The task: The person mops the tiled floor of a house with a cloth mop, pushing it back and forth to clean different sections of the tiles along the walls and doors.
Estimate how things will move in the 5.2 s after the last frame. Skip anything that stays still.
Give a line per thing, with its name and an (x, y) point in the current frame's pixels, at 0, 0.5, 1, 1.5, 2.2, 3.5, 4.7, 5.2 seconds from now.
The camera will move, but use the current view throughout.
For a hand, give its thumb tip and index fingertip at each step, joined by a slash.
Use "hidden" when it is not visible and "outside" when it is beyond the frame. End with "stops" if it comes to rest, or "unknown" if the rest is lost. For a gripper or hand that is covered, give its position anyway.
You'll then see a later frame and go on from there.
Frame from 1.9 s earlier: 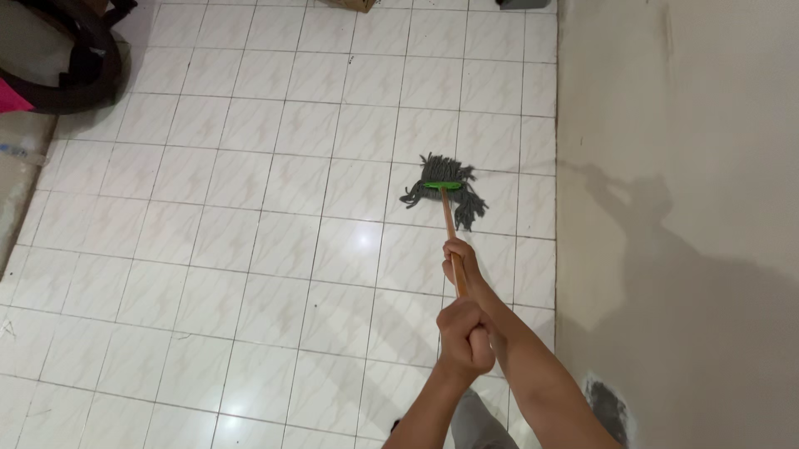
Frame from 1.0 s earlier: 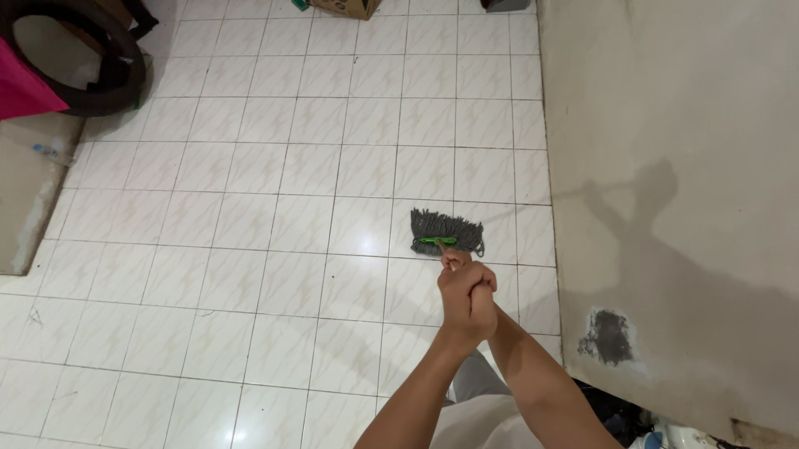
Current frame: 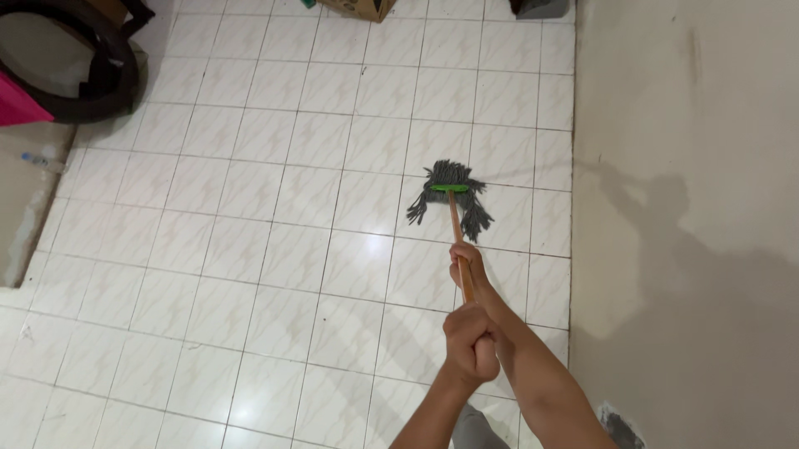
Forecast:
grey string mop with green clamp and wooden handle: (451, 197) (443, 224) (442, 294) (436, 251) (456, 193) (406, 281) (390, 227) (368, 274)
left hand: (484, 338)/(487, 341) (485, 334)/(490, 338) (489, 365)/(494, 376) (465, 365)/(472, 367) (491, 336)/(496, 340) (442, 387)/(446, 390) (404, 318)/(415, 323) (375, 325)/(382, 334)
right hand: (453, 252)/(459, 256) (450, 269)/(451, 270) (460, 307)/(460, 318) (446, 283)/(447, 282) (455, 253)/(461, 256) (421, 311)/(423, 298) (396, 262)/(402, 269) (387, 298)/(386, 304)

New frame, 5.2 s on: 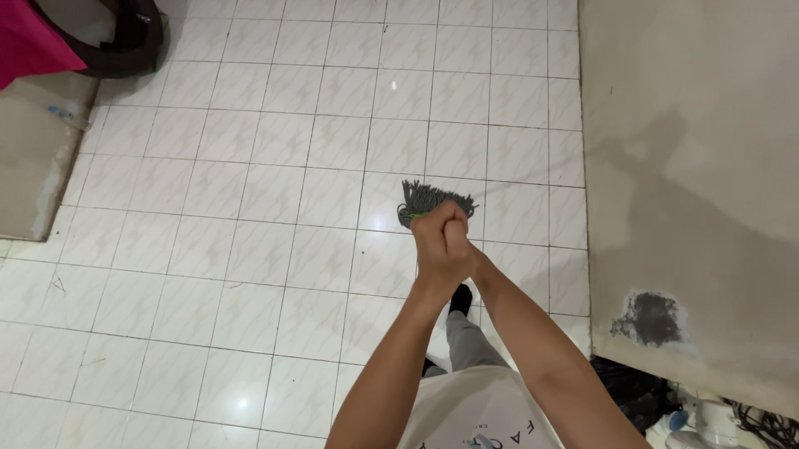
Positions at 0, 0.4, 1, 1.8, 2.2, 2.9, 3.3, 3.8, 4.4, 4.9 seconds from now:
grey string mop with green clamp and wooden handle: (424, 203) (425, 208) (421, 148) (411, 183) (393, 208) (426, 181) (425, 152) (432, 125) (406, 186) (410, 204)
left hand: (452, 225)/(457, 234) (432, 238)/(437, 245) (456, 247)/(460, 249) (427, 219)/(429, 224) (429, 199)/(435, 213) (423, 217)/(430, 225) (437, 219)/(442, 223) (441, 220)/(445, 224) (445, 211)/(449, 219) (441, 249)/(446, 253)
right hand: (429, 240)/(428, 245) (415, 238)/(429, 235) (427, 224)/(431, 219) (415, 219)/(418, 225) (427, 228)/(422, 235) (419, 214)/(426, 221) (424, 212)/(427, 210) (428, 200)/(431, 197) (421, 213)/(430, 223) (424, 233)/(424, 237)

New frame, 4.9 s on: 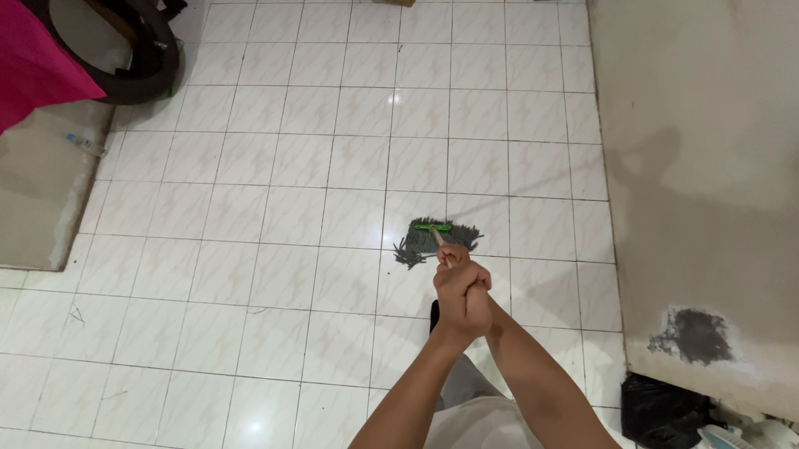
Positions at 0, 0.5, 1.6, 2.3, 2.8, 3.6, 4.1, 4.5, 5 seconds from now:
grey string mop with green clamp and wooden handle: (434, 232) (451, 181) (413, 216) (427, 187) (426, 150) (383, 235) (409, 204) (419, 159) (414, 149)
left hand: (476, 286)/(482, 290) (481, 271)/(483, 276) (428, 242)/(433, 251) (444, 287)/(447, 292) (438, 260)/(439, 264) (416, 225)/(423, 236) (423, 260)/(430, 266) (437, 254)/(438, 260) (432, 245)/(433, 251)
right hand: (445, 257)/(445, 262) (452, 241)/(451, 239) (418, 240)/(422, 252) (430, 253)/(431, 251) (425, 231)/(426, 226) (408, 236)/(409, 243) (416, 239)/(419, 243) (428, 229)/(427, 226) (420, 220)/(422, 218)

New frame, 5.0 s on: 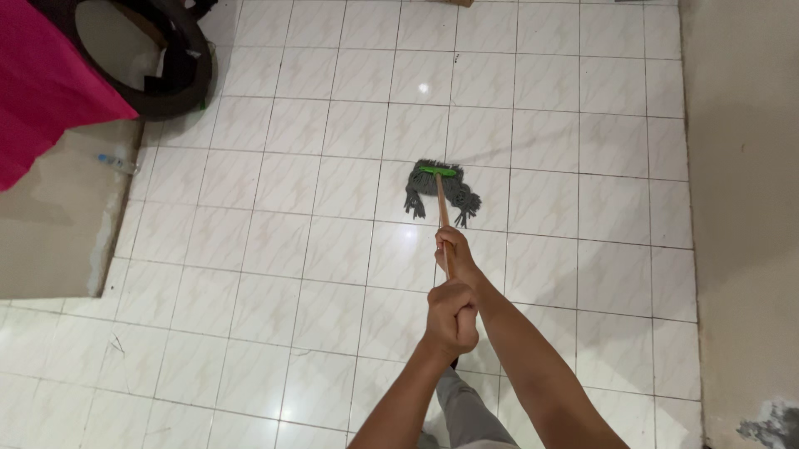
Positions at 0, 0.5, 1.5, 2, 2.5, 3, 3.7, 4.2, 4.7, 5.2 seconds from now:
grey string mop with green clamp and wooden handle: (439, 180) (413, 264) (428, 197) (423, 183) (408, 245) (402, 272) (420, 197) (419, 193) (377, 258) (369, 229)
left hand: (465, 307)/(467, 314) (445, 313)/(448, 323) (445, 319)/(446, 324) (435, 312)/(437, 318) (426, 311)/(433, 316) (429, 329)/(434, 334) (440, 322)/(441, 326) (437, 320)/(440, 327) (405, 275)/(413, 289) (375, 318)/(389, 327)
right hand: (441, 248)/(444, 247) (425, 275)/(430, 285) (431, 252)/(431, 251) (427, 239)/(432, 245) (418, 277)/(416, 276) (419, 286)/(420, 295) (431, 259)/(432, 255) (425, 251)/(430, 257) (409, 246)/(415, 254) (391, 243)/(401, 253)

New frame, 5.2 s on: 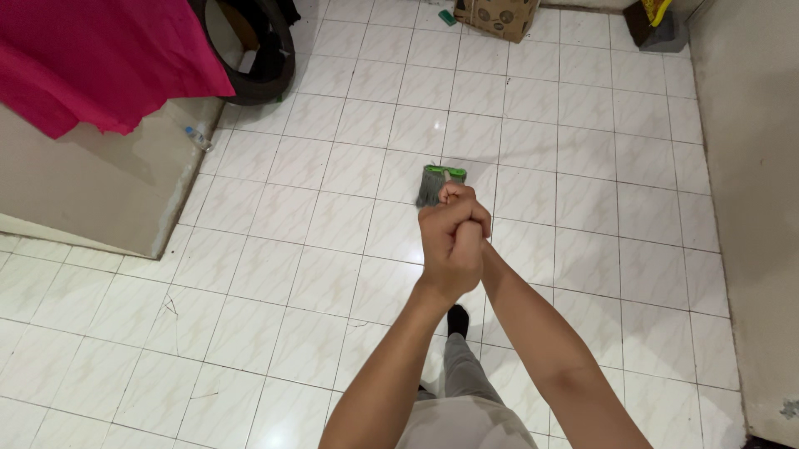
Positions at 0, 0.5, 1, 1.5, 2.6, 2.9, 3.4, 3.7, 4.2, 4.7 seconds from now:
grey string mop with green clamp and wooden handle: (443, 177) (435, 226) (436, 216) (440, 173) (422, 231) (421, 241) (424, 230) (429, 212) (438, 178) (433, 179)
left hand: (468, 227)/(478, 237) (463, 253)/(452, 267) (456, 235)/(449, 244) (465, 233)/(445, 251) (454, 243)/(437, 269) (446, 264)/(439, 283) (458, 288)/(453, 304) (468, 298)/(456, 309) (467, 273)/(458, 280) (459, 264)/(454, 275)
right hand: (445, 207)/(453, 216) (430, 243)/(435, 252) (426, 240)/(425, 247) (420, 211)/(421, 190) (420, 260)/(422, 271) (414, 261)/(423, 264) (421, 265)/(427, 257) (420, 258)/(434, 267) (424, 234)/(438, 240) (422, 233)/(432, 239)

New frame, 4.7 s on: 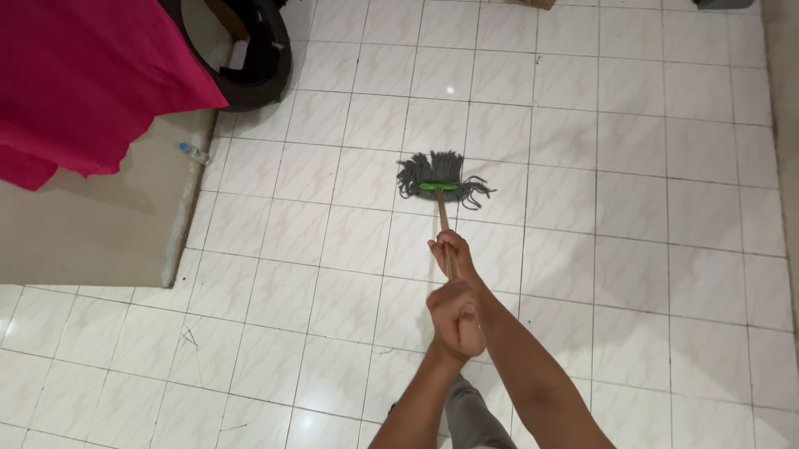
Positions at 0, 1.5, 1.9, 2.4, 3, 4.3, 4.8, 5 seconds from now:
grey string mop with green clamp and wooden handle: (439, 192) (425, 204) (431, 176) (416, 225) (417, 237) (402, 211) (385, 262) (393, 251)
left hand: (471, 304)/(466, 314) (448, 296)/(441, 305) (453, 292)/(447, 298) (428, 283)/(423, 298) (438, 320)/(430, 329) (413, 290)/(408, 298) (422, 282)/(420, 295) (416, 294)/(410, 302)
right hand: (431, 242)/(442, 249) (427, 238)/(420, 254) (442, 225)/(437, 241) (424, 248)/(425, 260) (432, 252)/(427, 269) (416, 228)/(416, 250) (424, 259)/(428, 273) (428, 258)/(429, 273)

